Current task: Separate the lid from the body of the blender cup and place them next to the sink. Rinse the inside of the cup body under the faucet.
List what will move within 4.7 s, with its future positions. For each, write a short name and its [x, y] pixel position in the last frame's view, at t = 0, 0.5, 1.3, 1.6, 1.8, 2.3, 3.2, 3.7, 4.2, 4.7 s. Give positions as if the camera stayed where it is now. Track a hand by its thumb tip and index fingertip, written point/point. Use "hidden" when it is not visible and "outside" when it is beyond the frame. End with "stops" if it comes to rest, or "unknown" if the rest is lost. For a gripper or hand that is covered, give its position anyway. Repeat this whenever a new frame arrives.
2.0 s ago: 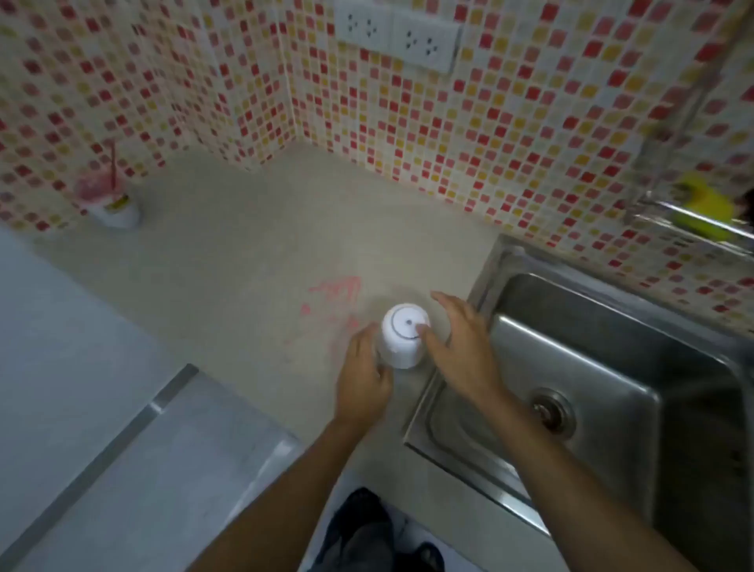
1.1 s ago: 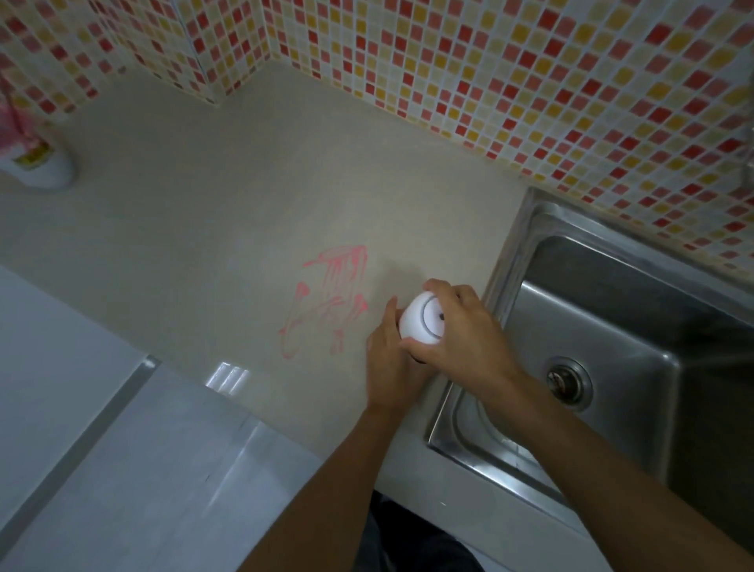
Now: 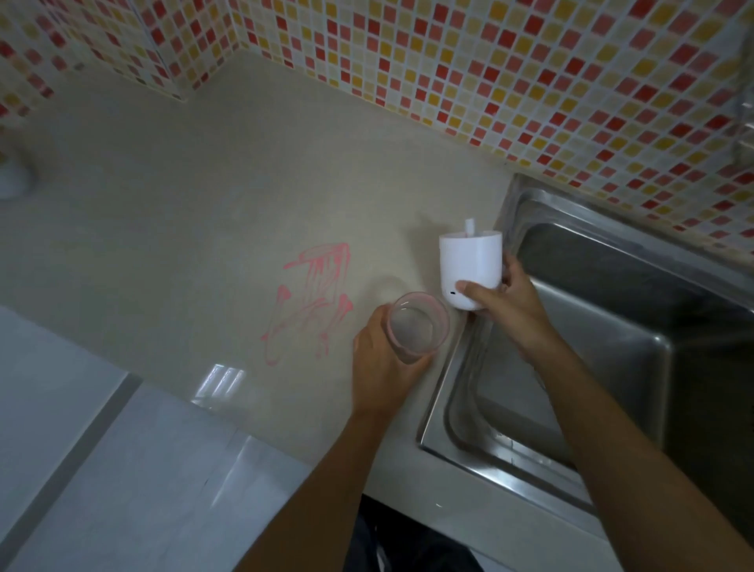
white blender lid: [471, 268] [451, 267] stops
clear blender cup body: [416, 326] [415, 326] [564, 386] [585, 395] [582, 391] [579, 392] outside outside outside outside
left hand: [437, 350]/[391, 305] [442, 348]/[402, 306] [568, 420]/[556, 364] [562, 419]/[579, 374] [539, 398]/[578, 371] [526, 408]/[584, 367] outside outside outside outside
right hand: [455, 287]/[488, 251] [432, 301]/[465, 252] [608, 468]/[635, 435] [655, 480]/[693, 462] [654, 481]/[696, 464] [662, 484]/[696, 463] outside outside outside outside

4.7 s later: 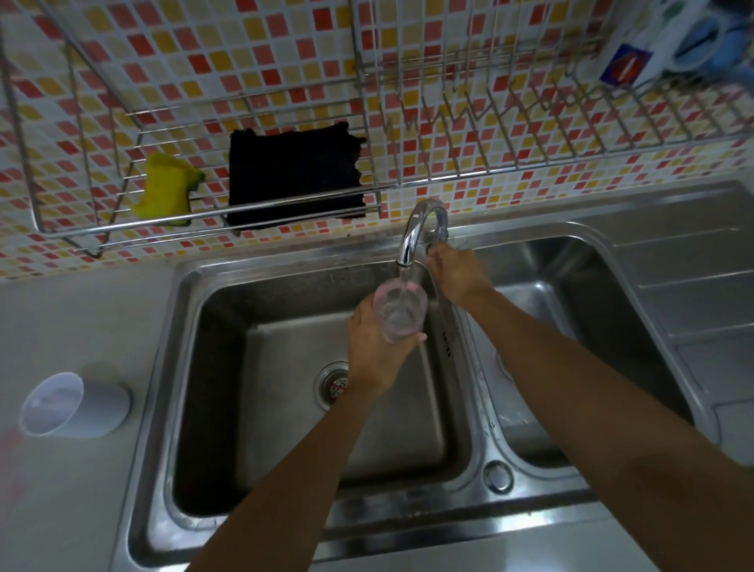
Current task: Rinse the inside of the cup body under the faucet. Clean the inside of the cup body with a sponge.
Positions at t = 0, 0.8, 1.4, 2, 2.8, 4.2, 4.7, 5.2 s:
clear blender cup body: [399, 309] [401, 302] [390, 305] [361, 346] [288, 359] [203, 326] [219, 335] [217, 334]
yellow sponge: [166, 189] [166, 189] [166, 189] [166, 189] [166, 189] [217, 342] [236, 347] [231, 334]
left hand: [428, 340]/[390, 296] [429, 330]/[386, 291] [412, 336]/[373, 296] [336, 383]/[350, 332] [299, 386]/[270, 342] [194, 355]/[184, 299] [214, 361]/[211, 302] [211, 355]/[211, 294]
right hand: [430, 256]/[434, 258] [445, 251]/[447, 259] [444, 270]/[442, 256] [434, 358]/[452, 323] [372, 366]/[381, 335] [230, 351]/[207, 340] [263, 359]/[238, 354] [262, 345]/[237, 341]

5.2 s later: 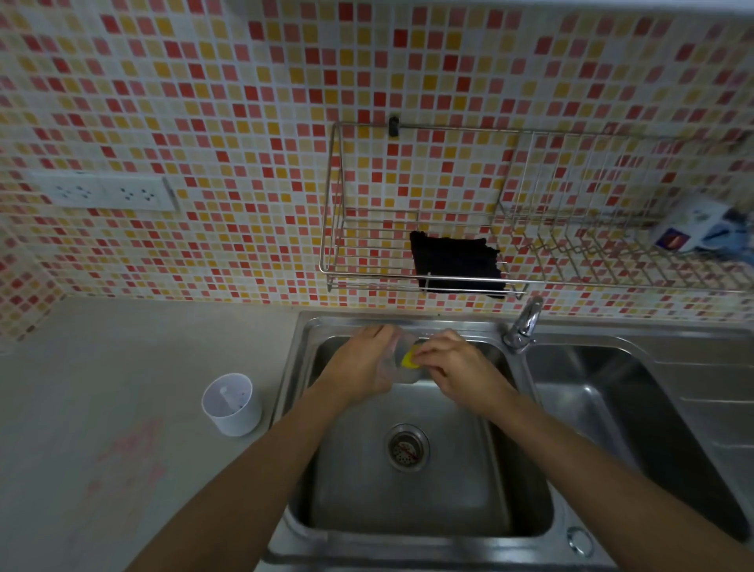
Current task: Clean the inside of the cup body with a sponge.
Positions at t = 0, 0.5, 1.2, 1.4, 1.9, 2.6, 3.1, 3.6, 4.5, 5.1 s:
clear blender cup body: [399, 357] [400, 351] [399, 352] [401, 350] [397, 355] [398, 351] [395, 338] [401, 343] [396, 352] [395, 339]
yellow sponge: [411, 359] [416, 360] [410, 363] [415, 350] [410, 380] [414, 360] [411, 347] [418, 341] [415, 367] [407, 352]
left hand: [392, 371]/[400, 329] [395, 375]/[403, 326] [402, 376]/[404, 319] [401, 374]/[406, 317] [397, 378]/[405, 324] [395, 382]/[403, 323] [413, 373]/[392, 313] [407, 374]/[407, 311] [397, 382]/[407, 321] [408, 372]/[396, 310]
right hand: [427, 372]/[412, 365] [431, 378]/[415, 363] [424, 376]/[405, 369] [432, 367]/[412, 359] [414, 378]/[399, 369] [425, 379]/[409, 368] [422, 365]/[408, 349] [440, 365]/[415, 353] [429, 381]/[411, 372] [424, 363]/[404, 352]

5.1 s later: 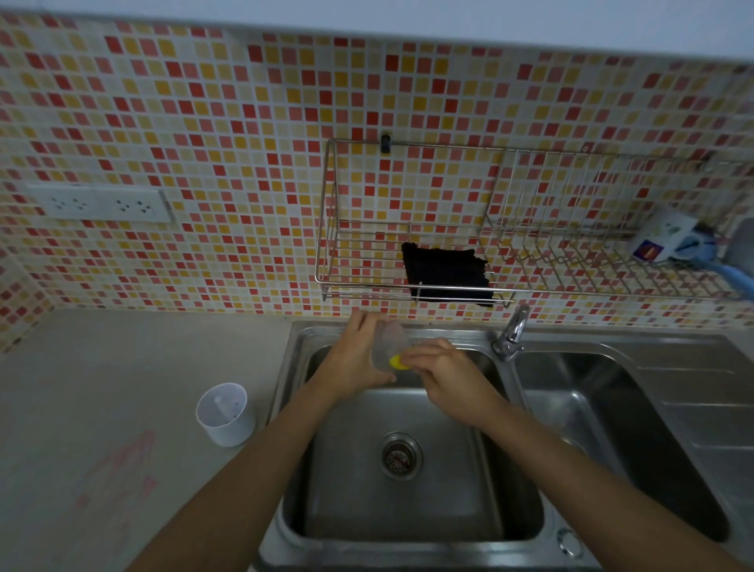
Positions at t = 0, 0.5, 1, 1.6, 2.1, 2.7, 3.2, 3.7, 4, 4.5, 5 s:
yellow sponge: [401, 360] [401, 371] [396, 368] [401, 353] [399, 346] [392, 373] [400, 359] [393, 370] [398, 349] [394, 367] [399, 346]
left hand: [401, 379]/[389, 319] [394, 388]/[399, 328] [389, 389]/[398, 332] [403, 383]/[394, 316] [393, 376]/[393, 314] [388, 386]/[397, 327] [392, 388]/[399, 323] [397, 370]/[388, 314] [390, 378]/[392, 314] [388, 386]/[393, 322] [404, 384]/[385, 315]
right hand: [417, 370]/[397, 360] [415, 390]/[392, 378] [414, 387]/[389, 376] [418, 383]/[397, 363] [420, 373]/[394, 357] [407, 392]/[383, 381] [411, 382]/[393, 365] [401, 365]/[379, 358] [418, 375]/[390, 360] [412, 384]/[387, 373] [421, 377]/[395, 357]

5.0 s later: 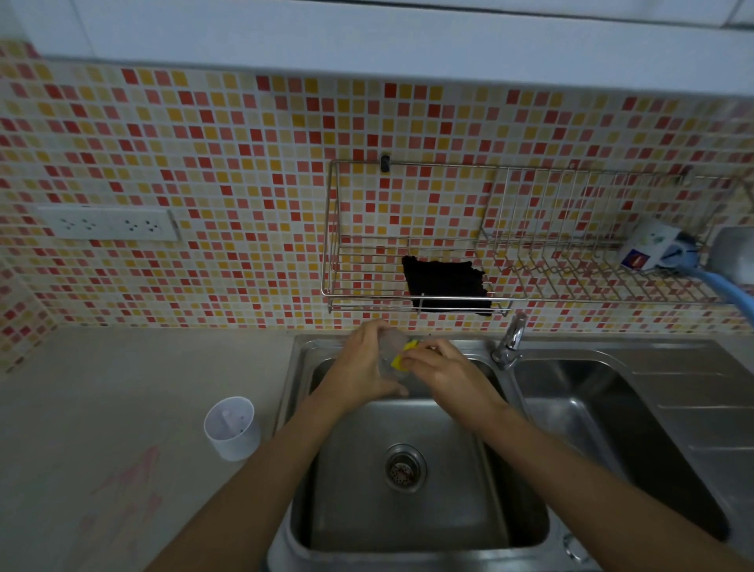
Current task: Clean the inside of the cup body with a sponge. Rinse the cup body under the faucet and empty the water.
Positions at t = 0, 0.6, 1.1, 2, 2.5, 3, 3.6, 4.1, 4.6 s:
clear blender cup body: [395, 353] [390, 359] [393, 368] [392, 362] [395, 367] [397, 372] [366, 356] [380, 369] [484, 384]
yellow sponge: [404, 355] [404, 357] [400, 375] [398, 370] [399, 368] [399, 384] [388, 274] [382, 285] [382, 285]
left hand: [410, 392]/[389, 326] [394, 391]/[395, 327] [394, 398]/[404, 340] [400, 395]/[400, 334] [404, 394]/[406, 339] [396, 401]/[404, 347] [376, 386]/[367, 326] [394, 397]/[377, 344] [500, 408]/[475, 360]
right hand: [426, 385]/[400, 365] [425, 384]/[399, 367] [423, 393]/[394, 383] [417, 389]/[391, 380] [416, 399]/[388, 386] [410, 389]/[390, 384] [383, 258]/[381, 260] [431, 309]/[424, 296] [512, 359]/[513, 348]

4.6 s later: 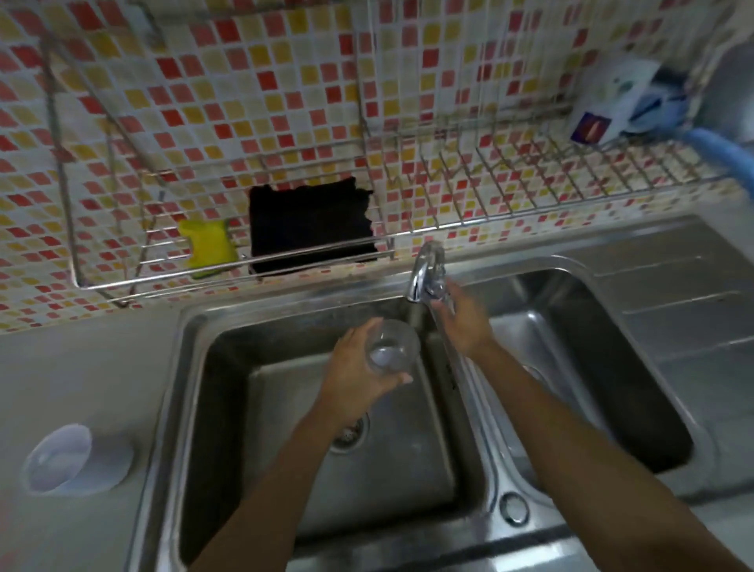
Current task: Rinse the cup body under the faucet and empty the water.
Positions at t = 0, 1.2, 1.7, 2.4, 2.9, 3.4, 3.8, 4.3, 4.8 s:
clear blender cup body: [390, 348] [420, 363] [408, 363] [415, 353] [411, 341] [385, 363] [343, 445] [324, 482] [291, 477]
left hand: [411, 377]/[380, 317] [444, 391]/[424, 346] [434, 390]/[407, 345] [438, 378]/[409, 332] [435, 364]/[403, 323] [411, 390]/[378, 344] [359, 481]/[338, 417] [335, 515]/[338, 457] [312, 516]/[332, 480]
right hand: [436, 300]/[440, 283] [422, 304]/[416, 305] [415, 310]/[418, 303] [442, 287]/[438, 285] [440, 286]/[435, 284] [453, 316]/[455, 311] [400, 471]/[403, 449] [393, 493]/[400, 473] [394, 495]/[397, 480]

